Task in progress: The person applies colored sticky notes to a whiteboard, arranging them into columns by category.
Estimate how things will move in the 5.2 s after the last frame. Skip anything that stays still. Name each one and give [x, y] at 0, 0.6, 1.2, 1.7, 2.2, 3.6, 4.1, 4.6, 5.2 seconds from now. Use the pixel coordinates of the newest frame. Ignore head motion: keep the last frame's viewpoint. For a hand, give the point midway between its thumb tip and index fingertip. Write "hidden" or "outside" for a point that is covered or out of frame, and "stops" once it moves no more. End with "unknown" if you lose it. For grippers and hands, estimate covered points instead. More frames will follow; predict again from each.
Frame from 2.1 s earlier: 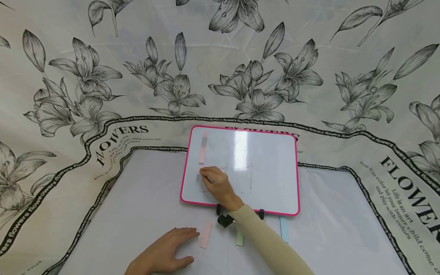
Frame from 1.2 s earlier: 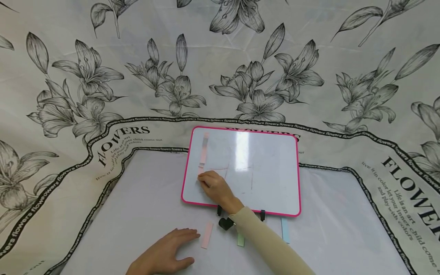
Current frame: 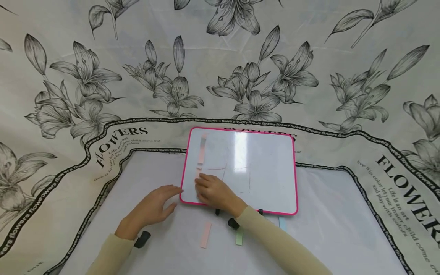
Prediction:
left hand: [187, 197] [195, 179] [200, 175] [200, 176] [201, 176] [204, 176] [198, 175] [198, 183] [204, 205]
right hand: [204, 190] [204, 190] [205, 190] [205, 191] [206, 192] [206, 192] [206, 192] [210, 197] [240, 205]

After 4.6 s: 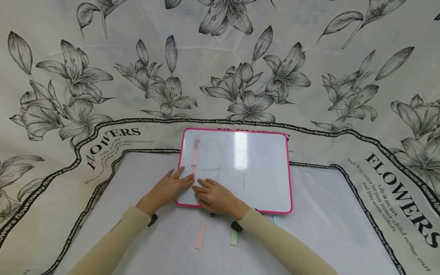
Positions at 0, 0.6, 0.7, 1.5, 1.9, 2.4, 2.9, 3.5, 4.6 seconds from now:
left hand: [193, 184] [199, 205] [205, 211] [206, 245] [203, 245] [204, 241] [204, 240] stops
right hand: [204, 198] [235, 205] [240, 209] [263, 241] [250, 240] [240, 236] [241, 239] stops

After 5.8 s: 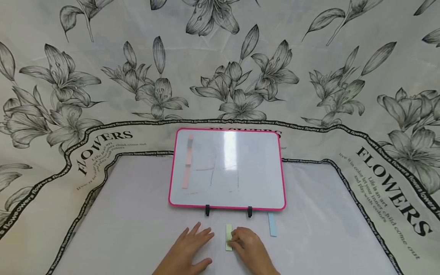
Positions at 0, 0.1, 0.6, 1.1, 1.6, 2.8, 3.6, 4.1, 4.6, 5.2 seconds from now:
green sticky note: hidden hidden [229, 239] [229, 239] [232, 229] [230, 230] [232, 229] [233, 227] [232, 227] [234, 221]
green sticky note pad: [228, 238] [228, 238] [229, 248] [229, 249] [230, 234] stops
left hand: [220, 246] [221, 246] [220, 246] [231, 258] [238, 269] [234, 247] [234, 247] [231, 244] [231, 245] [238, 250]
right hand: [237, 242] [237, 242] [236, 238] [238, 235] [242, 225] [238, 228] [243, 227] [253, 215] [243, 223] [248, 217]

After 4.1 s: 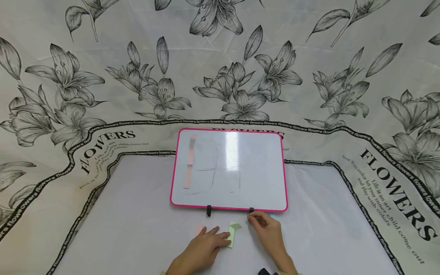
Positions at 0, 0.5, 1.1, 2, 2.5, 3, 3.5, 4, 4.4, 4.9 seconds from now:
green sticky note: [234, 228] [234, 228] [236, 222] [245, 209] [245, 204] [235, 190] [232, 161] [229, 138] stops
left hand: [232, 246] [233, 246] [239, 251] [239, 257] [238, 259] [231, 257] [226, 255] [221, 251] [219, 253] [216, 251]
right hand: [255, 216] [245, 225] [250, 218] [259, 209] [257, 203] [247, 187] [243, 159] [239, 137] [238, 131] [235, 132]

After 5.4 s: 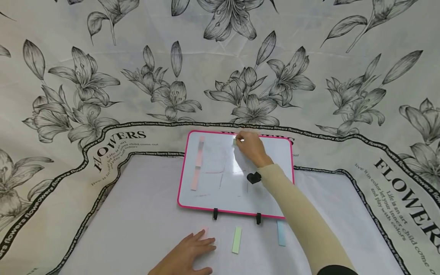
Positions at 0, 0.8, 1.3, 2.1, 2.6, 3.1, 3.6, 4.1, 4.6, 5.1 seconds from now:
left hand: [221, 257] [222, 260] [222, 260] [223, 257] [220, 256] [220, 256] [220, 258] [221, 249] [224, 244] [224, 218]
right hand: [244, 139] [243, 145] [243, 147] [247, 143] [249, 135] [248, 138] [244, 148] [243, 150] stops

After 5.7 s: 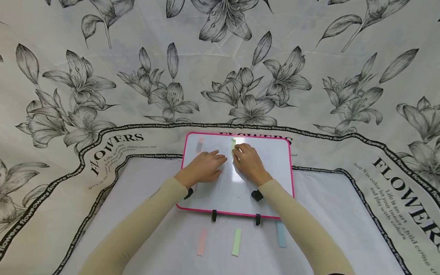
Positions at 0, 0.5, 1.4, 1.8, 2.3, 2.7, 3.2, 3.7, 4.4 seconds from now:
left hand: [230, 165] [235, 159] [235, 150] [238, 148] [238, 149] [235, 148] [237, 150] [235, 152] [239, 149]

